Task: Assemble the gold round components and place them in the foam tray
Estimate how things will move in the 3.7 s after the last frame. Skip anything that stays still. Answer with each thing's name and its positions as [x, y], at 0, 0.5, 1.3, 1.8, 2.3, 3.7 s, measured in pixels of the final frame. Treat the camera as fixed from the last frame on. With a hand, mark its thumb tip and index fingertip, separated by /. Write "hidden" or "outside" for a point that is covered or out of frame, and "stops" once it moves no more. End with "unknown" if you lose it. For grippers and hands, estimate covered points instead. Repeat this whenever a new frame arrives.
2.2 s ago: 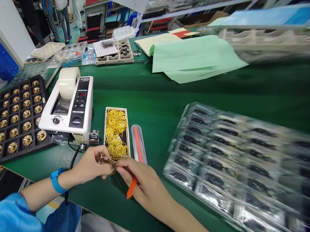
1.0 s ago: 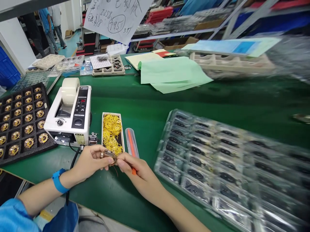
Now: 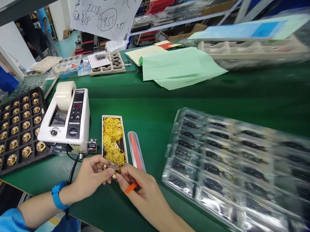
orange plastic stick: [133, 186] [131, 188] [140, 183] hidden hidden [141, 171]
gold watch case: [112, 169] [112, 170] [113, 162] hidden hidden [119, 165]
piece of clear tape: hidden hidden hidden [63, 153] [79, 154] [116, 169]
left hand: [120, 169]/[109, 171] [120, 169]/[104, 169] [113, 176]/[118, 175] [55, 150]/[62, 159] [82, 155]/[80, 164] [111, 165]/[106, 167]
right hand: [117, 173]/[127, 186] [115, 174]/[124, 188] [120, 173]/[118, 181] unknown

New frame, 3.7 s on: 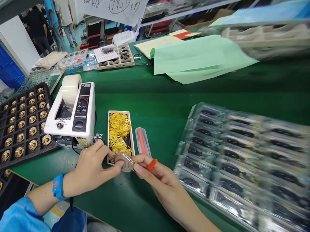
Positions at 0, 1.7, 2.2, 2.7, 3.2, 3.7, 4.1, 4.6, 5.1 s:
orange plastic stick: [150, 167] hidden hidden [239, 189] [159, 173] [149, 196] [157, 187] [162, 194] [177, 185]
gold watch case: [124, 162] [157, 107] stops
gold watch case: outside outside [2, 107] [101, 147] [112, 149] [113, 149] [120, 154] [117, 155] [114, 157]
yellow plastic spacer ring: hidden hidden hidden hidden [113, 148] [113, 148] [119, 153] [127, 153] hidden
left hand: [117, 160]/[112, 162] [13, 111]/[10, 110] [6, 103]/[6, 103] [105, 146]/[109, 134] [115, 152]/[116, 139] [115, 149]/[116, 138] [122, 155]/[124, 142] [122, 155]/[122, 145] [126, 161]/[121, 151]

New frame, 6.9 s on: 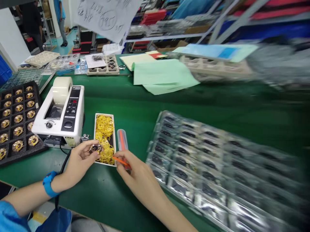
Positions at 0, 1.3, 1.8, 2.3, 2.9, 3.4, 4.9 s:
orange plastic stick: [124, 163] [242, 139] [126, 153] [126, 156] [116, 160] [116, 157] [123, 173]
gold watch case: [96, 150] [97, 149] [105, 153] [106, 156] [103, 157] [103, 159] [103, 162]
left hand: [99, 153]/[99, 143] [99, 150]/[99, 140] [105, 157]/[108, 143] [108, 161]/[112, 147] [108, 157]/[107, 151] [107, 157]/[105, 154] [110, 162]/[110, 155]
right hand: [118, 161]/[113, 160] [217, 132]/[218, 141] [108, 149]/[110, 159] [110, 151]/[111, 161] [112, 155]/[107, 160] [109, 154]/[107, 161] [109, 163]/[106, 159]

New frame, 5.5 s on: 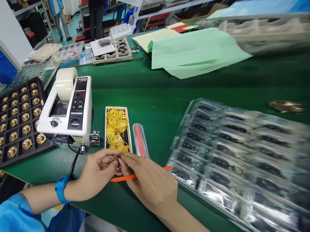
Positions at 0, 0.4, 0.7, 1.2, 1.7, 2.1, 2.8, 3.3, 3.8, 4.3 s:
orange plastic stick: [141, 175] [152, 171] [144, 187] [146, 182] [148, 178] [139, 179] [149, 173] [147, 174] [144, 170] [136, 167]
gold watch case: [116, 162] [114, 164] [115, 167] [114, 165] [117, 160] [116, 158] [120, 162] [118, 162] [120, 163] [119, 167]
round metal case back: [115, 159] [114, 162] [115, 165] [114, 162] [117, 157] [116, 156] [120, 162] [118, 162] [120, 163] [119, 167]
piece of clear tape: hidden hidden hidden hidden hidden hidden hidden [58, 144] [94, 160] [118, 173]
left hand: [128, 165]/[122, 154] [125, 160]/[115, 158] [125, 170]/[116, 165] [121, 168]/[115, 166] [126, 162]/[119, 166] [118, 160]/[121, 159] [107, 171]/[106, 161] [54, 144]/[62, 148] [85, 158]/[83, 170] [115, 167]/[110, 174]
right hand: [123, 161]/[120, 158] [133, 157]/[128, 159] [126, 167]/[121, 172] [125, 166]/[128, 181] [128, 161]/[132, 179] [121, 160]/[129, 172] [131, 163]/[126, 171] [128, 163]/[125, 171] [129, 165]/[126, 170] [128, 165]/[125, 174]

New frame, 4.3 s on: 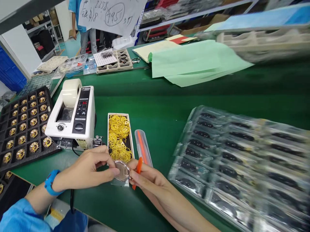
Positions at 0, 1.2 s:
left hand: [117, 170]/[113, 177] [134, 186]/[136, 173]

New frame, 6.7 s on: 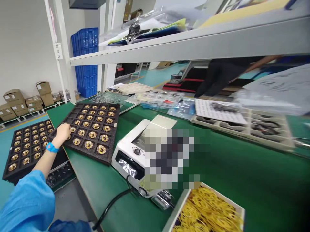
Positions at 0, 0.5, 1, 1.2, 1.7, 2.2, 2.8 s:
gold watch case: [68, 137] [70, 137] outside outside [206, 229] outside outside
yellow plastic spacer ring: hidden hidden hidden outside [207, 229] outside outside
left hand: [76, 130]/[74, 127] [75, 135]/[72, 139] outside/[205, 228] outside outside/[213, 217] outside outside

